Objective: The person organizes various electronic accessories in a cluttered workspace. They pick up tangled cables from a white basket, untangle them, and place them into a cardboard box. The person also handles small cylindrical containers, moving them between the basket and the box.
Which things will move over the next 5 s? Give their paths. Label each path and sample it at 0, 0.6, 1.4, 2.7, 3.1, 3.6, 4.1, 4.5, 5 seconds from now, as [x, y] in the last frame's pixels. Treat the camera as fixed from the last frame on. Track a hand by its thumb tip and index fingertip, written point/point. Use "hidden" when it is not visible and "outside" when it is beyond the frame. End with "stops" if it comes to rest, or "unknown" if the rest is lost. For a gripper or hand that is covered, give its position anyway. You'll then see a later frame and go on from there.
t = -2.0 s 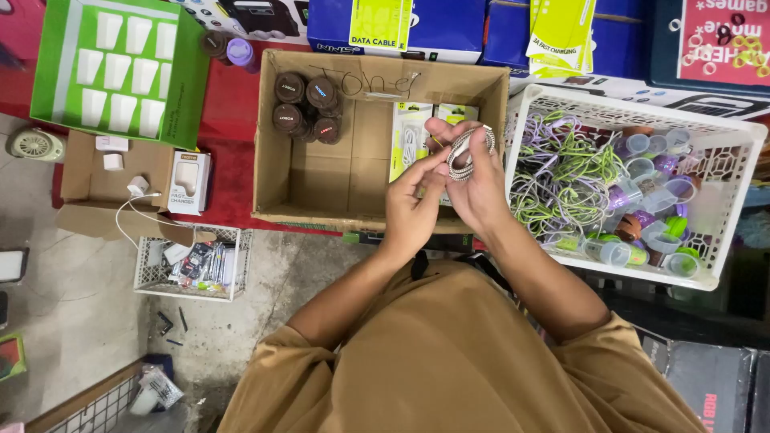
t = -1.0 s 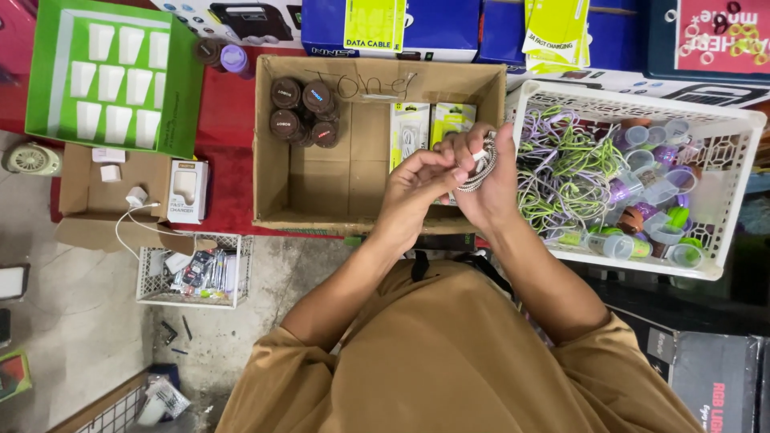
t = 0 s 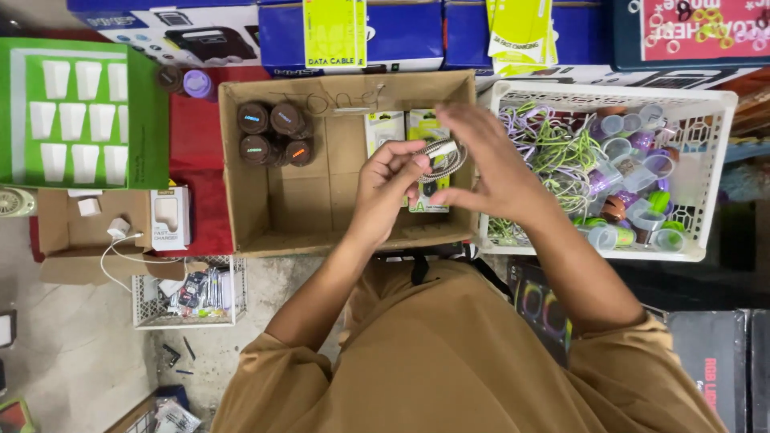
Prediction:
coiled white braided cable: [442, 158] [497, 135] [607, 114] [667, 118] [581, 112] [447, 140] [390, 146] [384, 134] [382, 150]
small white rubber band: hidden hidden hidden [648, 29] [547, 109] [426, 152] [369, 170] [369, 168] [363, 171]
left hand: [421, 160]/[423, 147] [509, 131]/[499, 117] [610, 113]/[602, 100] [640, 34]/[638, 31] [543, 120]/[542, 120] [423, 154]/[426, 152] [357, 164]/[363, 154] [367, 181]/[372, 171] [365, 169]/[366, 153]
right hand: [430, 205]/[439, 114] [506, 160]/[507, 98] [602, 131]/[620, 83] [655, 120]/[639, 122] [562, 123]/[548, 102] [431, 153]/[429, 146] [367, 175]/[373, 157] [366, 159]/[370, 146] [359, 187]/[367, 154]

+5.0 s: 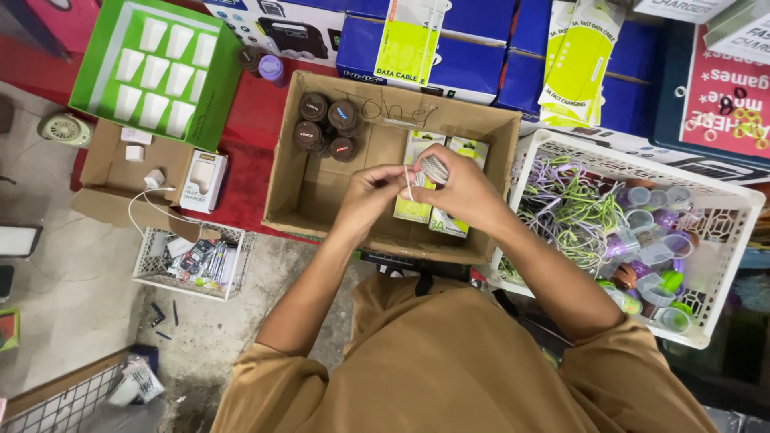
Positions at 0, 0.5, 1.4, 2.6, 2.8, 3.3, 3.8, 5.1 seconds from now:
coiled white braided cable: [434, 170] [444, 163] [449, 213] [430, 205] [430, 201] [431, 201] [438, 192] [430, 209]
small white rubber band: [409, 184] [420, 191] [437, 212] [430, 204] [427, 202] [435, 204] [441, 196] [427, 204]
left hand: [410, 183]/[414, 169] [427, 208]/[428, 172] [438, 234]/[450, 191] [423, 218]/[432, 188] [423, 211]/[429, 182] [426, 211]/[424, 193] [443, 227]/[446, 208] [407, 199]/[430, 191]
right hand: [405, 196]/[419, 169] [417, 186]/[424, 165] [442, 212]/[436, 221] [443, 204]/[432, 185] [447, 203]/[438, 181] [448, 204]/[442, 190] [452, 193]/[448, 179] [447, 211]/[440, 197]

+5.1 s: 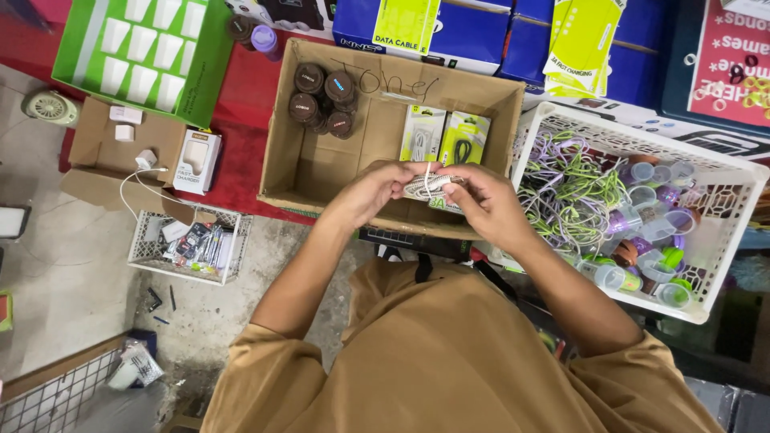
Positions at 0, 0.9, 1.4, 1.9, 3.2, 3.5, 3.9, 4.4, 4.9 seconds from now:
coiled white braided cable: [431, 186] [446, 167] [449, 183] [454, 177] [448, 180] [451, 179] [457, 183] [455, 190] [451, 201]
small white rubber band: [427, 182] [449, 172] [451, 181] [456, 180] [448, 181] [451, 179] [459, 183] [455, 190] [452, 201]
left hand: [407, 176]/[430, 168] [443, 205]/[456, 185] [434, 203]/[444, 194] [446, 227]/[460, 198] [439, 193]/[430, 150] [441, 190]/[439, 150] [443, 206]/[442, 166] [444, 207]/[443, 171] [451, 225]/[451, 175]
right hand: [448, 188]/[441, 173] [464, 168]/[461, 151] [466, 177]/[457, 166] [473, 173]/[468, 158] [462, 198]/[464, 165] [463, 197]/[468, 163] [479, 192]/[477, 165] [475, 200]/[476, 178] [471, 213]/[473, 191]

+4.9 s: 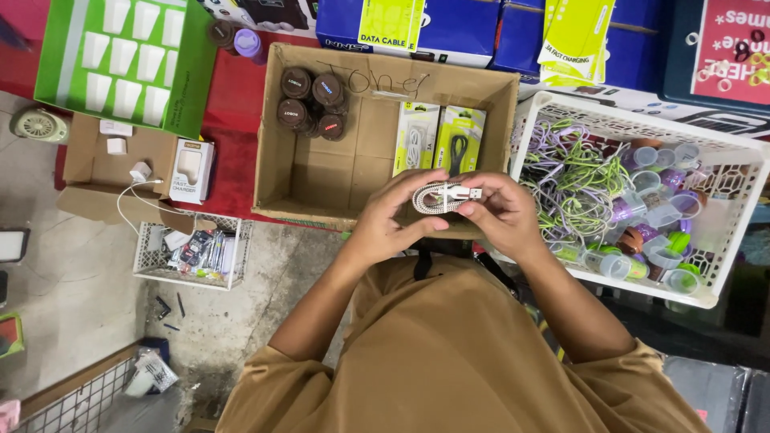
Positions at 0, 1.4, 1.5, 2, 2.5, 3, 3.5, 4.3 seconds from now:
coiled white braided cable: [444, 197] [501, 194] [521, 199] [587, 206] [645, 198] [726, 192] [735, 199] [715, 198]
small white rubber band: [445, 197] [504, 195] [522, 199] [589, 207] [647, 199] [727, 192] [736, 200] [715, 198]
left hand: [444, 223]/[441, 172] [478, 204]/[489, 191] [494, 212]/[504, 204] [557, 212]/[562, 197] [629, 190]/[625, 180] [649, 192]/[652, 179] [642, 198]/[646, 175] [659, 199]/[665, 175]
right hand: [465, 208]/[467, 185] [526, 204]/[525, 177] [550, 202]/[543, 175] [615, 211]/[610, 196] [664, 212]/[669, 192] [747, 200]/[747, 190] [755, 204]/[750, 193] [720, 212]/[729, 187]

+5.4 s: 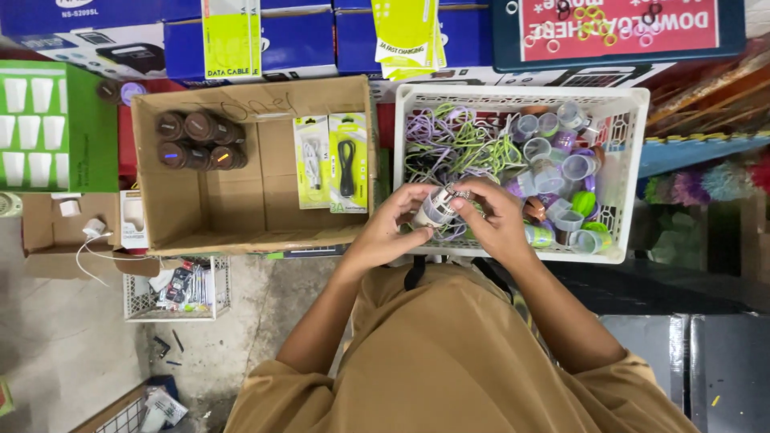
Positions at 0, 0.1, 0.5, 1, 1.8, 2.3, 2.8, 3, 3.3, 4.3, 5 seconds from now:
coiled white braided cable: [438, 206] [427, 207] [401, 210] [398, 203] [520, 182] [557, 195] [566, 191] [570, 194] [571, 188] hidden hidden
clear cylindrical plastic container: [432, 213] [421, 215] [400, 211] [398, 204] [520, 183] [556, 202] [564, 194] [568, 196] [569, 190] [395, 221] [294, 242]
orange-brown container lid: [534, 209] [534, 209] [534, 209] [534, 209] [534, 209] [534, 209] [542, 203] [545, 200] [550, 196] [433, 216] [366, 224]
left hand: [432, 233]/[435, 191] [422, 235]/[425, 193] [409, 234]/[404, 185] [409, 225]/[398, 182] [527, 206]/[520, 156] [561, 212]/[562, 181] [566, 212]/[575, 175] [568, 213]/[577, 177] [570, 210]/[577, 172] [406, 242]/[406, 193] [309, 258]/[301, 224]
right hand: [455, 204]/[455, 188] [443, 208]/[445, 195] [412, 226]/[406, 200] [442, 202]/[436, 186] [591, 191]/[583, 181] [612, 186]/[605, 179] [576, 209]/[581, 197] [571, 206]/[577, 195] [581, 197]/[588, 190] [431, 210]/[420, 197] [349, 240]/[340, 214]

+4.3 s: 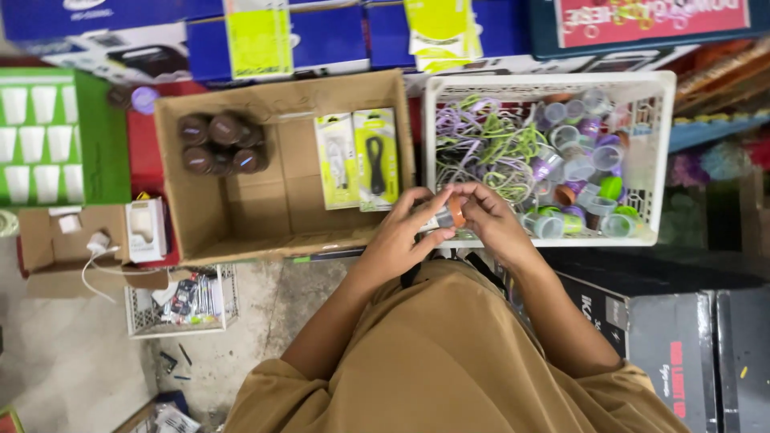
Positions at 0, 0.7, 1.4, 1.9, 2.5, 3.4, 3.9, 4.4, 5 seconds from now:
clear cylindrical plastic container: [437, 216] [338, 243] [332, 243] [345, 230] [319, 219] [207, 197] [186, 181] [192, 176] [185, 171]
orange-brown container lid: [457, 210] [398, 220] [393, 221] [400, 213] [365, 205] [251, 183] [234, 161] [235, 158] [225, 155]
left hand: [449, 236]/[447, 188] [355, 258]/[345, 225] [348, 260]/[338, 225] [354, 249]/[343, 213] [343, 222]/[326, 200] [179, 246]/[159, 234] [167, 274]/[150, 265] [178, 259]/[161, 249] [198, 199]/[172, 176]
right hand: [464, 204]/[452, 192] [385, 239]/[372, 213] [373, 230]/[364, 209] [374, 203]/[365, 209] [340, 241]/[322, 200] [228, 206]/[197, 183] [207, 186]/[177, 163] [210, 182]/[186, 166] [229, 175]/[188, 163]

